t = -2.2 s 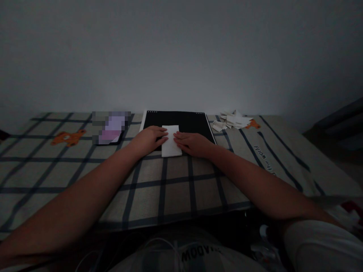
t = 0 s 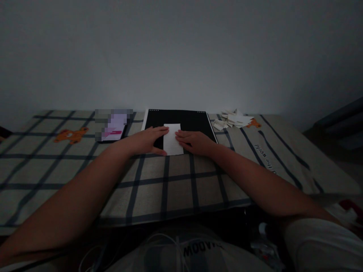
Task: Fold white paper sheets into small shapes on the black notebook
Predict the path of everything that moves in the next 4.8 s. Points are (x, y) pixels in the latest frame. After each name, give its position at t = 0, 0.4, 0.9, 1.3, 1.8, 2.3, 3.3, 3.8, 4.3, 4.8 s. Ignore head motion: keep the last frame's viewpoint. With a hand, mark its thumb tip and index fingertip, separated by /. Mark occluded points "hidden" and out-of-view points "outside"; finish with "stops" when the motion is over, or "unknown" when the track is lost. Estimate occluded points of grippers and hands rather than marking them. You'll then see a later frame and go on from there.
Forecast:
folded white paper sheet: (173, 139) (173, 139) (173, 139) (173, 139) (173, 139) (173, 139) (176, 143) (180, 150) (181, 154) (178, 160)
left hand: (165, 154)/(169, 130) (165, 153)/(169, 131) (167, 145)/(168, 131) (168, 137)/(169, 132) (166, 139)/(167, 127) (166, 139)/(166, 126) (168, 139)/(165, 133) (171, 145)/(173, 137) (173, 147)/(176, 137) (180, 140)/(179, 143)
right hand: (180, 144)/(173, 140) (180, 144)/(173, 141) (180, 144)/(173, 140) (180, 144)/(173, 139) (180, 144)/(173, 139) (180, 144)/(173, 140) (181, 144)/(174, 143) (182, 136)/(179, 129) (182, 139)/(182, 136) (178, 140)/(179, 140)

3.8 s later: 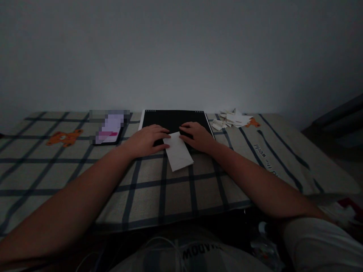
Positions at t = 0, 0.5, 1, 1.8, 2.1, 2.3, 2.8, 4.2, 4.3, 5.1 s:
folded white paper sheet: (178, 151) (179, 155) (176, 162) (174, 166) (174, 167) (175, 167) (177, 155) (175, 145) (176, 144) (177, 143)
left hand: (169, 146)/(171, 138) (171, 148)/(174, 138) (178, 142)/(177, 144) (175, 141)/(175, 143) (176, 142)/(176, 144) (177, 142)/(177, 144) (172, 135)/(171, 136) (169, 130)/(167, 131) (168, 130)/(168, 130) (170, 134)/(170, 135)
right hand: (180, 137)/(177, 130) (180, 140)/(180, 137) (176, 141)/(177, 141) (178, 140)/(178, 142) (178, 140)/(178, 141) (178, 141)/(178, 142) (185, 130)/(187, 133) (181, 133)/(181, 136) (181, 134)/(180, 135) (183, 132)/(183, 135)

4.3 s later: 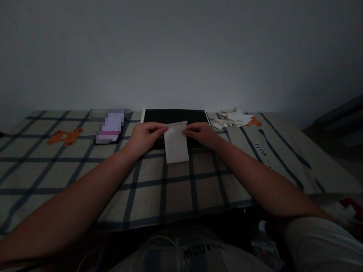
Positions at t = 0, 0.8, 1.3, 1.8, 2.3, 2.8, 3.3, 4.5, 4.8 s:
folded white paper sheet: (176, 143) (178, 142) (178, 139) (177, 136) (176, 133) (176, 133) (177, 127) (175, 112) (173, 123)
left hand: (169, 129)/(168, 129) (171, 133)/(170, 134) (171, 132)/(170, 135) (171, 132)/(169, 134) (169, 132)/(168, 134) (169, 132)/(167, 134) (170, 134)/(167, 137) (162, 127)/(162, 127) (157, 127)/(158, 129)
right hand: (182, 133)/(181, 134) (183, 131)/(184, 134) (184, 131)/(184, 135) (184, 131)/(183, 134) (184, 132)/(183, 134) (184, 133)/(182, 134) (184, 132)/(183, 134) (190, 123)/(189, 124) (190, 127)/(184, 124)

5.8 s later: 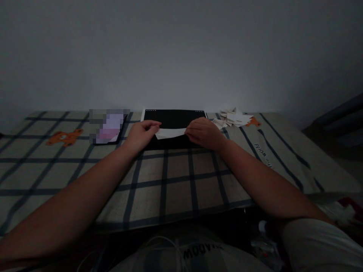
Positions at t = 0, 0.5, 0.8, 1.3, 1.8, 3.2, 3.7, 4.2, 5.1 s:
folded white paper sheet: (171, 134) (172, 134) (172, 134) (176, 132) (181, 128) (181, 127) (177, 125) stops
left hand: (159, 126)/(161, 125) (163, 132)/(164, 122) (163, 130)/(164, 122) (157, 123)/(162, 118) (169, 137)/(175, 130) (170, 139)/(174, 135) (171, 141)/(174, 137) (167, 138)/(170, 133) (170, 142)/(171, 128)
right hand: (187, 135)/(184, 135) (185, 140)/(186, 140) (185, 141)/(186, 142) (188, 131)/(188, 134) (190, 124)/(191, 126) (195, 133)/(198, 137) (190, 137)/(185, 127) (184, 147)/(180, 140) (187, 142)/(180, 139)

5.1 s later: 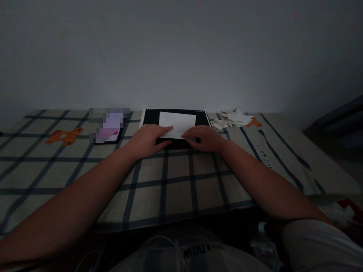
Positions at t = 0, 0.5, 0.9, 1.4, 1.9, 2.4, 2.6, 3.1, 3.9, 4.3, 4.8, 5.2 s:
folded white paper sheet: (178, 125) (179, 130) (182, 130) (179, 131) (179, 131) (180, 131) (180, 132) (178, 138) (174, 142) (176, 141) (177, 143) (177, 144)
left hand: (170, 142)/(172, 128) (165, 133)/(166, 114) (174, 147)/(177, 139) (174, 146)/(176, 135) (173, 144)/(173, 132) (174, 144)/(173, 132) (173, 144)/(173, 132) (174, 143)/(173, 131) (169, 139)/(170, 139) (173, 150)/(173, 141) (171, 140)/(170, 143) (170, 140)/(165, 143)
right hand: (187, 142)/(181, 139) (189, 129)/(187, 115) (191, 130)/(189, 124) (184, 140)/(181, 141) (181, 142)/(178, 143) (183, 143)/(181, 145) (186, 147)/(183, 149) (183, 145)/(180, 141) (183, 147)/(181, 145) (184, 144)/(183, 146) (184, 138)/(183, 141) (185, 140)/(184, 143)

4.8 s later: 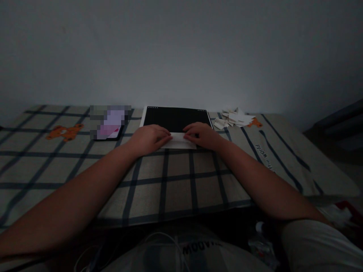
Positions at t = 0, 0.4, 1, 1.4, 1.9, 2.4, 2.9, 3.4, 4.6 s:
folded white paper sheet: (178, 141) (178, 142) (181, 143) (177, 138) (174, 139) (171, 139) stops
left hand: (172, 138)/(171, 141) (170, 138)/(165, 141) (171, 137)/(170, 133) (172, 137)/(171, 131) (172, 137)/(171, 129) (172, 139)/(172, 129) (171, 140)/(173, 129) stops
right hand: (185, 137)/(184, 139) (185, 138)/(185, 142) (187, 135)/(187, 137) (184, 138)/(186, 139) (183, 141)/(181, 142) (182, 143)/(179, 144) (183, 138)/(176, 138) (183, 141)/(176, 141) (185, 138)/(181, 140)

